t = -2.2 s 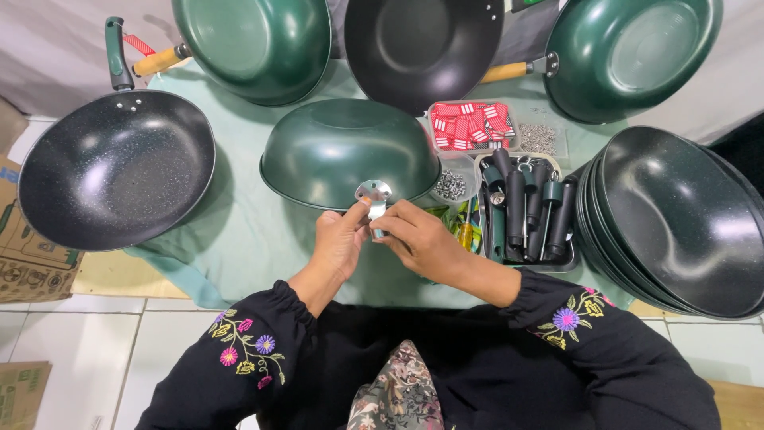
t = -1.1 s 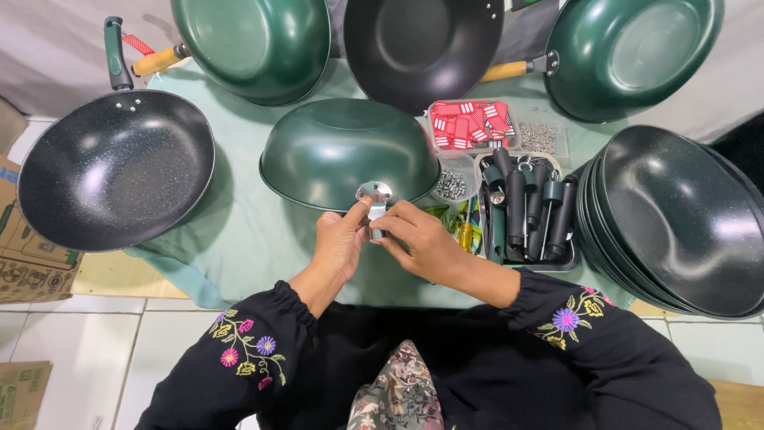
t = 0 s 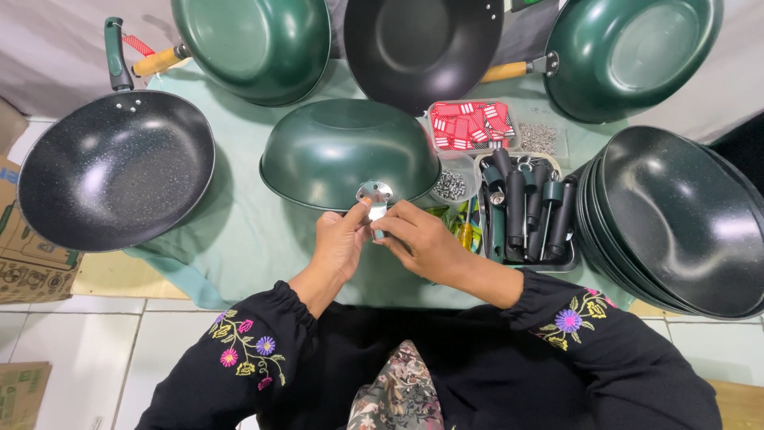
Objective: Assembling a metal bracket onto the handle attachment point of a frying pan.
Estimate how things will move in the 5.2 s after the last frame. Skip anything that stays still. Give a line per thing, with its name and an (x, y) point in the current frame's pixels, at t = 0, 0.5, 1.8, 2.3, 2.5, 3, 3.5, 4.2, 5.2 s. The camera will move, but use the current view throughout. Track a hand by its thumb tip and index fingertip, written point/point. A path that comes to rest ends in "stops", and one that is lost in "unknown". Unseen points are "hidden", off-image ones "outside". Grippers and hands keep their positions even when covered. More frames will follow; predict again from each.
right hand: (380, 235)/(373, 228) (379, 236)/(370, 228) (482, 129)/(480, 120) (457, 171)/(452, 171) (451, 179)/(448, 180) (449, 179)/(446, 178) (448, 184)/(444, 181) (451, 178)/(450, 174) (371, 202)/(376, 193)

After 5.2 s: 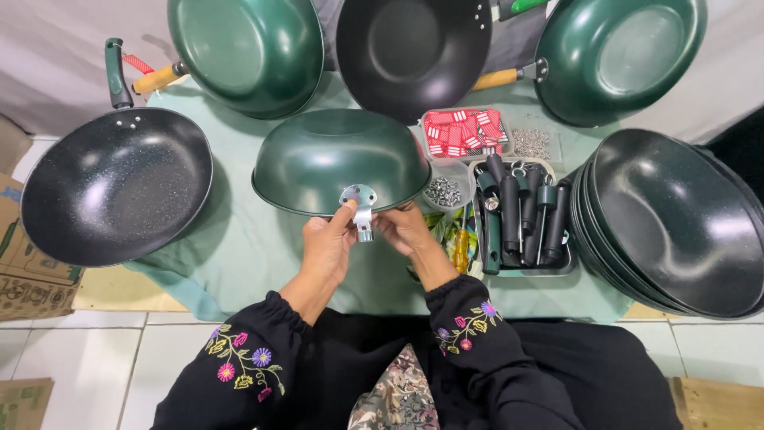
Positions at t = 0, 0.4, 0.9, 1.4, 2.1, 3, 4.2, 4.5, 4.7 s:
right hand: (368, 208)/(373, 200) (372, 204)/(377, 184) (378, 209)/(382, 185) (390, 202)/(387, 190) (387, 204)/(388, 194) (483, 121)/(483, 113) (454, 160)/(449, 159) (399, 159)/(398, 156) (378, 190)/(376, 187)

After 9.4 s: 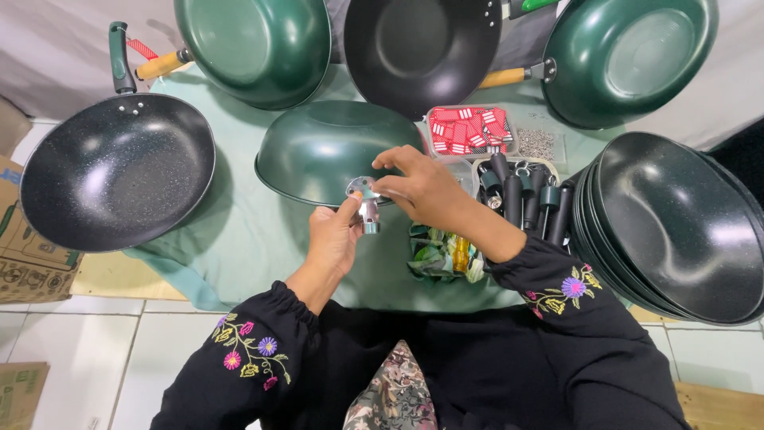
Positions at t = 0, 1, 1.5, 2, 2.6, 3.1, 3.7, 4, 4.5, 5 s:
right hand: (384, 185)/(382, 189) (384, 183)/(381, 178) (382, 185)/(383, 188) (399, 156)/(402, 156) (381, 183)/(380, 189) (384, 176)/(393, 176) (383, 185)/(382, 188) (381, 185)/(383, 188) (387, 174)/(391, 173) (380, 185)/(381, 189)

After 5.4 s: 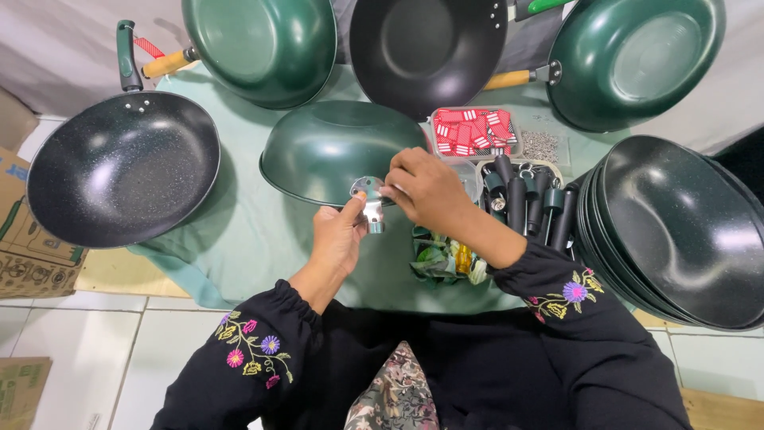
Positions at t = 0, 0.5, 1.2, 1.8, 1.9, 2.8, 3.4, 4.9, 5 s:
right hand: (383, 187)/(394, 187) (385, 185)/(386, 190) (380, 188)/(388, 187) (385, 192)/(393, 190) (388, 193)/(394, 190) (389, 226)/(380, 207) (467, 117)/(468, 111) (452, 217)/(446, 219) (424, 257)/(419, 256)

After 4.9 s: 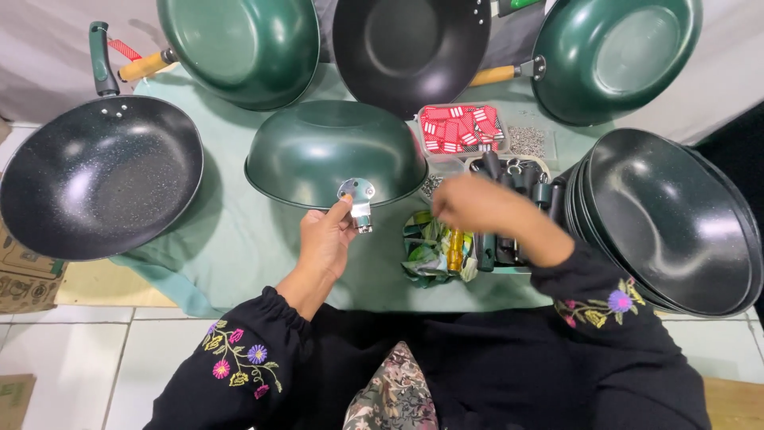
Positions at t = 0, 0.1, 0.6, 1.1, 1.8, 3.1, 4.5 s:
right hand: (441, 214)/(435, 216) (414, 256)/(409, 255) (357, 237)/(361, 237) (358, 245)/(362, 246) (385, 333)/(387, 329) (359, 233)/(362, 233) (426, 177)/(431, 173)

